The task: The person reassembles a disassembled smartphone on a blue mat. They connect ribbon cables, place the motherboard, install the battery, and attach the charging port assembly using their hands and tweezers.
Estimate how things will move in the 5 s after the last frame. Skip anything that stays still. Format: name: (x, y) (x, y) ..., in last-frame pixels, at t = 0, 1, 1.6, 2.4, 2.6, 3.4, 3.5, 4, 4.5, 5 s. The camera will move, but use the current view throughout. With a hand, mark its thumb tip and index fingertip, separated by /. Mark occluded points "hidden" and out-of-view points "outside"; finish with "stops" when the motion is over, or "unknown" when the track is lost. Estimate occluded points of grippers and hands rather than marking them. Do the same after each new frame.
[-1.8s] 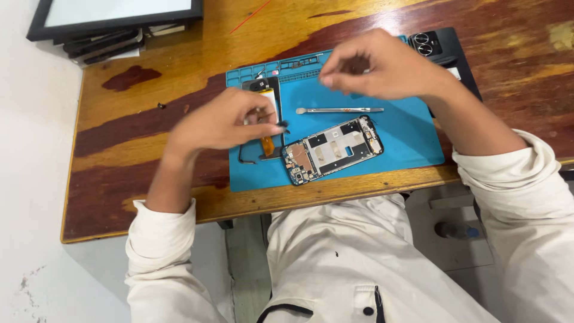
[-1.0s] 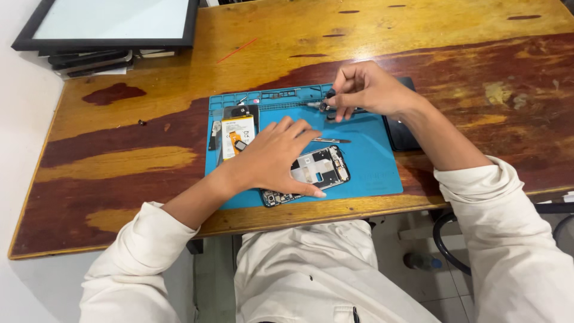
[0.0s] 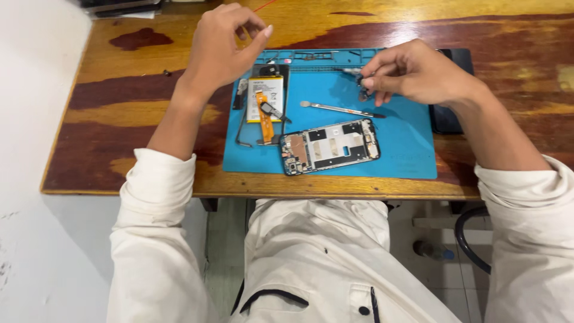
open smartphone chassis: (330, 146) (330, 146) (330, 146) (330, 146) (330, 146) (250, 172) (248, 169) (221, 140) (205, 140) (181, 148)
small charging port circuit board: (364, 88) (345, 89) (344, 88) (339, 94) (329, 96) (300, 115) (298, 124) (283, 114) (271, 110) (278, 95)
left hand: (273, 23)/(269, 24) (263, 41)/(257, 39) (260, 45)/(255, 43) (259, 71)/(253, 65) (278, 127)/(267, 107) (280, 193)/(282, 135) (277, 191)/(280, 133) (263, 160)/(258, 111) (249, 145)/(247, 105) (228, 118)/(234, 99)
right hand: (365, 85)/(358, 80) (353, 74)/(347, 82) (352, 72)/(346, 81) (339, 75)/(343, 84) (328, 77)/(329, 88) (306, 113)/(301, 100) (304, 120)/(294, 103) (290, 110)/(279, 103) (280, 102)/(263, 93) (284, 87)/(272, 81)

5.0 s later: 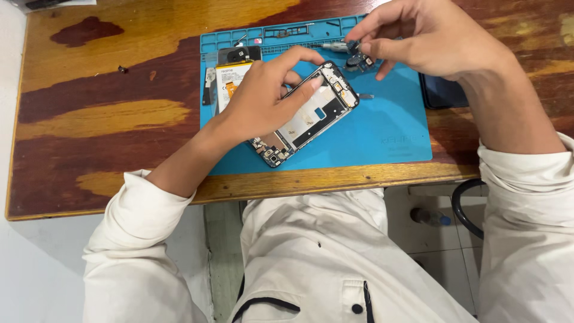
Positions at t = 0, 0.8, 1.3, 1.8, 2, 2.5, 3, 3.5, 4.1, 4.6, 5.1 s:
open smartphone chassis: (304, 115) (283, 116) (273, 119) (276, 108) (277, 108) (274, 107) (276, 117) (268, 119) (272, 116) stops
small charging port circuit board: (358, 57) (332, 65) (318, 65) (315, 67) (316, 66) (305, 42) (313, 39) (312, 49) (311, 55) stops
left hand: (316, 84)/(319, 64) (294, 76)/(290, 68) (295, 91)/(289, 86) (293, 96)/(291, 91) (292, 92)/(292, 88) (302, 93)/(299, 63) (314, 98)/(313, 91) (306, 85)/(304, 79) (302, 62)/(303, 65) stops
right hand: (366, 47)/(352, 42) (332, 54)/(321, 51) (321, 58)/(309, 47) (321, 55)/(311, 48) (321, 54)/(312, 46) (316, 39)/(312, 30) (315, 34)/(316, 23) (314, 37)/(313, 30) (317, 44)/(314, 38) (315, 48)/(311, 42) (315, 52)/(309, 39)

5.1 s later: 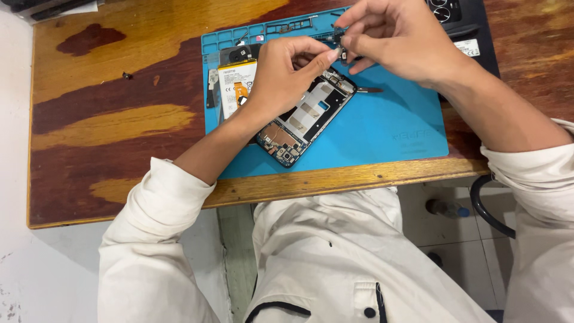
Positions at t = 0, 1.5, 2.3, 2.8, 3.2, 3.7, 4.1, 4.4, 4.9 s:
small charging port circuit board: (340, 46) (343, 42) (344, 39) (349, 37) (349, 36) (350, 38) (351, 38) (348, 45) (357, 44)
left hand: (335, 54)/(335, 55) (338, 53)/(341, 52) (338, 50)/(341, 49) (343, 51)/(346, 49) (343, 47)/(346, 44) (344, 49)/(346, 47) (347, 51)/(346, 57) (346, 53)/(344, 59) (337, 21)/(346, 38)
right hand: (348, 42)/(341, 27) (357, 50)/(344, 24) (356, 45)/(346, 22) (361, 47)/(351, 21) (366, 43)/(349, 14) (365, 46)/(350, 20) (361, 50)/(351, 22) (364, 65)/(346, 27) (361, 68)/(353, 23)

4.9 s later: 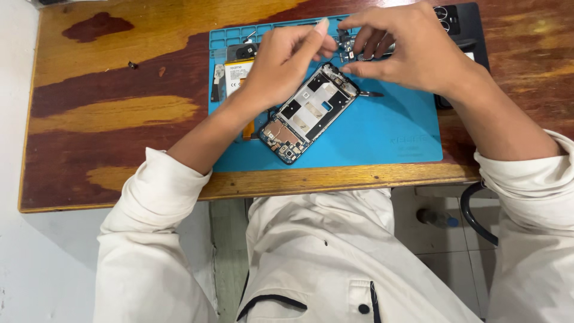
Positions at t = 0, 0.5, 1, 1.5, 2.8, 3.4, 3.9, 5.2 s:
open smartphone chassis: (309, 114) (309, 114) (310, 116) (311, 117) (314, 118) (314, 121) (315, 123) (349, 89)
small charging port circuit board: (346, 48) (345, 70) (345, 75) (342, 79) (343, 83) (343, 86) (345, 91) (346, 36)
left hand: (328, 25)/(336, 42) (317, 83)/(317, 68) (320, 78)/(322, 68) (323, 81)/(322, 73) (329, 66)/(327, 67) (320, 80)/(333, 70) (319, 86)/(333, 81) (325, 39)/(333, 35)
right hand: (350, 70)/(344, 28) (351, 95)/(342, 51) (351, 100)/(348, 57) (352, 103)/(339, 64) (357, 89)/(359, 78) (357, 94)/(353, 76) (356, 99)/(353, 80) (357, 33)/(355, 43)

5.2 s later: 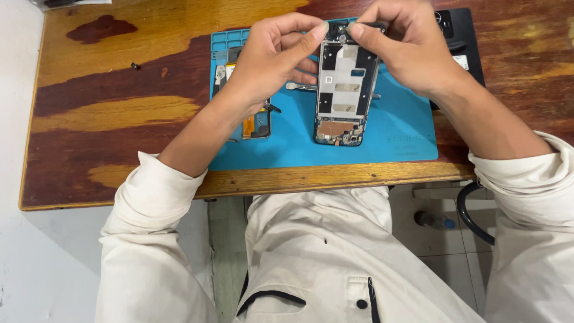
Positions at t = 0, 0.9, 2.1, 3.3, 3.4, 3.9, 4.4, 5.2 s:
open smartphone chassis: (345, 84) (345, 81) (340, 60) (339, 59) (339, 59) (333, 66) (327, 70) (322, 74)
small charging port circuit board: (342, 32) (343, 28) (348, 6) (343, 5) (342, 6) (335, 11) (326, 16) (323, 22)
left hand: (322, 33)/(330, 31) (324, 35)/(325, 35) (311, 59)/(318, 31) (311, 52)/(317, 30) (310, 50)/(316, 32) (307, 41)/(315, 41) (301, 36)/(304, 50) (297, 33)/(299, 55)
right hand: (353, 30)/(351, 39) (351, 25)/(345, 31) outside/(355, 11) (362, 1)/(348, 6) (360, 2)/(347, 2) (352, 4)/(347, 18) (345, 10)/(343, 28) (341, 17)/(337, 32)

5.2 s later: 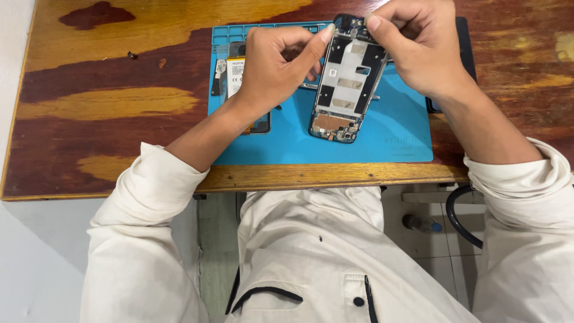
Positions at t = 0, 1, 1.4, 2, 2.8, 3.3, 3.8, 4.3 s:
open smartphone chassis: (348, 79) (337, 81) (336, 82) (333, 82) (325, 106) (326, 104) stops
small charging port circuit board: (353, 26) (345, 29) (341, 30) (341, 32) (358, 71) (359, 73) (360, 69) (359, 68)
left hand: (329, 36)/(326, 58) (319, 36)/(323, 51) (319, 36)/(319, 53) (319, 37)/(320, 50) (332, 61)/(334, 67) (336, 61)/(334, 68) stops
right hand: (371, 22)/(365, 37) (359, 22)/(351, 32) (354, 35)/(346, 30) (349, 39)/(347, 31) (350, 54)/(344, 50) (351, 55)/(346, 50) stops

